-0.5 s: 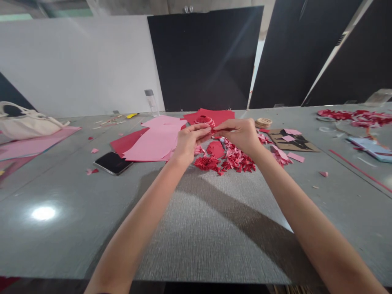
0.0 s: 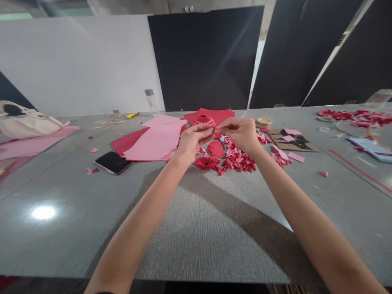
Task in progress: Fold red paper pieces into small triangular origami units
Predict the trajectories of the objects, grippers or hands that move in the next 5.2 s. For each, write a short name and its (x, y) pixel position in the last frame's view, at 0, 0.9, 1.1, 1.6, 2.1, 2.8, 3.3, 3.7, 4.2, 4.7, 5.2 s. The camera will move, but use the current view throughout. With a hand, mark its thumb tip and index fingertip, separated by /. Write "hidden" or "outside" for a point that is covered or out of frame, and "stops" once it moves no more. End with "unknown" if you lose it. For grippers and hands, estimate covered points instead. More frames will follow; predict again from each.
left hand: (213, 131)/(212, 127) (216, 136)/(215, 135) (216, 136)/(215, 134) (215, 134)/(216, 130) (214, 133)/(215, 129) (214, 132)/(216, 129) (219, 136)/(218, 131) (214, 134)/(214, 129) stops
right hand: (216, 129)/(217, 131) (216, 135)/(215, 130) (217, 137)/(215, 130) (217, 135)/(217, 131) (217, 137)/(219, 133) (220, 134)/(218, 131) (220, 138)/(217, 132) (220, 138)/(216, 132) (217, 138)/(217, 132) (215, 135)/(218, 134) (214, 132)/(218, 132)

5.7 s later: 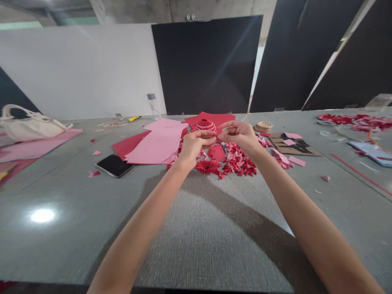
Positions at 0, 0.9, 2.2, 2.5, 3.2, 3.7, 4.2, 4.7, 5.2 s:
small red paper piece: (218, 136) (213, 135) (223, 147) (225, 142) (221, 139) (217, 139) (219, 134) (217, 135) (221, 137)
left hand: (217, 139)/(216, 134) (209, 136)/(210, 133) (222, 147)/(223, 147) (219, 142)/(221, 145) (221, 141)/(223, 142) (212, 140)/(218, 143) (222, 132)/(219, 133) (217, 136)/(221, 139) (216, 142)/(223, 143)
right hand: (219, 136)/(220, 129) (220, 136)/(211, 131) (224, 149)/(227, 147) (230, 141)/(226, 142) (219, 142)/(222, 148) (227, 139)/(223, 145) (217, 133)/(219, 138) (218, 133)/(219, 134) (224, 136)/(221, 138)

